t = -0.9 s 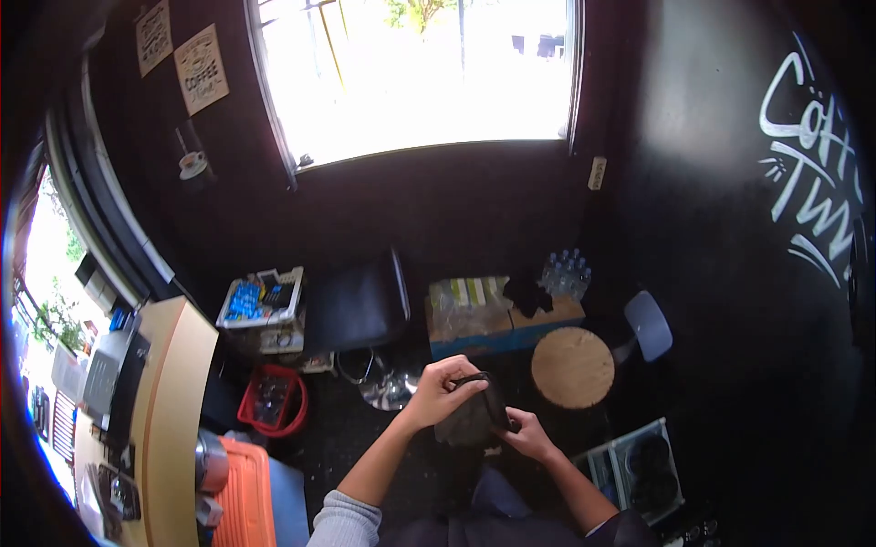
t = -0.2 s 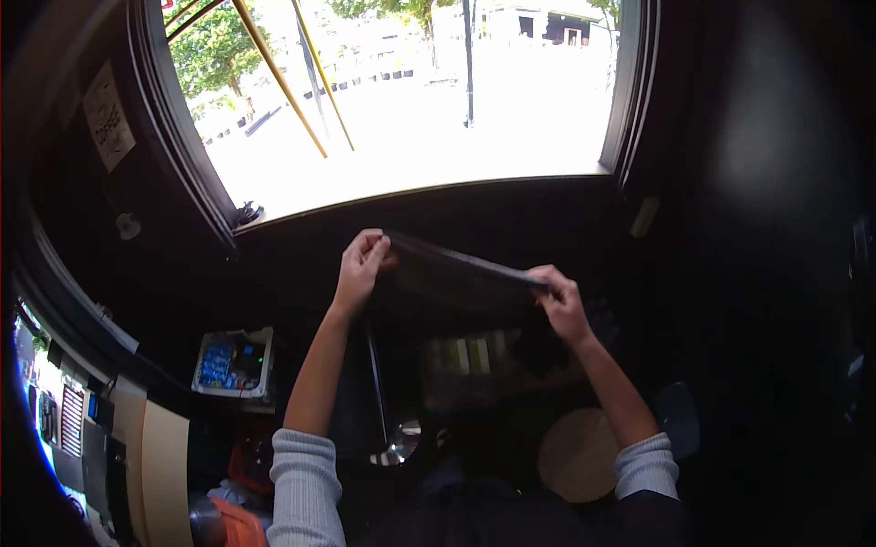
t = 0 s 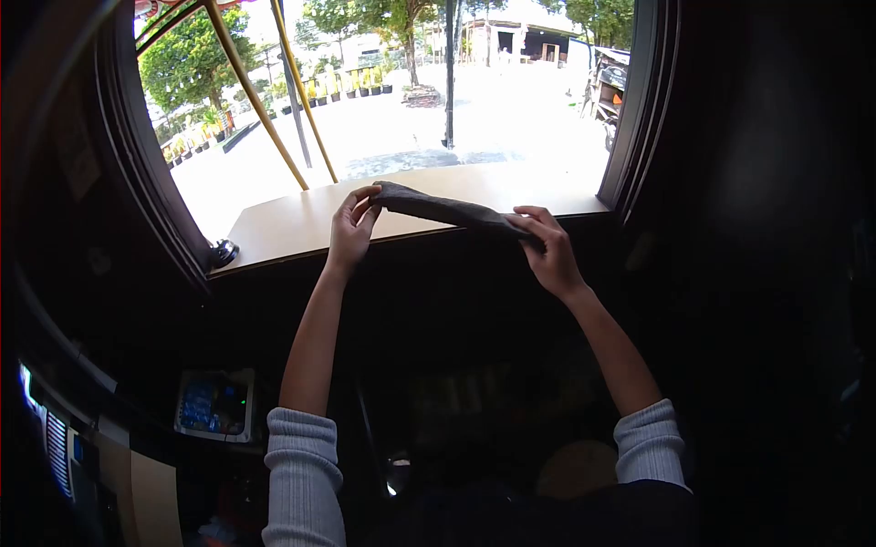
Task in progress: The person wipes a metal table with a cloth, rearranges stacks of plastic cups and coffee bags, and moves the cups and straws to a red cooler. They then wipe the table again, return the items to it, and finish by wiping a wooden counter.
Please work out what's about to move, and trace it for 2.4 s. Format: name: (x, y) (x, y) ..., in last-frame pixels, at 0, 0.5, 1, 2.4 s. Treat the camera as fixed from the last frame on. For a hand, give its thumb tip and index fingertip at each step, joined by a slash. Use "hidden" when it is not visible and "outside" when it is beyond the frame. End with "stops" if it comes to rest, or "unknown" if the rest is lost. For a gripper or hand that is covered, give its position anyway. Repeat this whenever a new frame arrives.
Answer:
dark cleaning cloth: (454, 212) (448, 210) (515, 186) (501, 184)
left hand: (374, 211)/(373, 194) (394, 210)/(386, 193) (409, 205)/(390, 187) (290, 263)/(275, 251)
right hand: (521, 247)/(510, 225) (416, 218)/(415, 203) (477, 181)/(483, 172) (470, 179)/(469, 170)

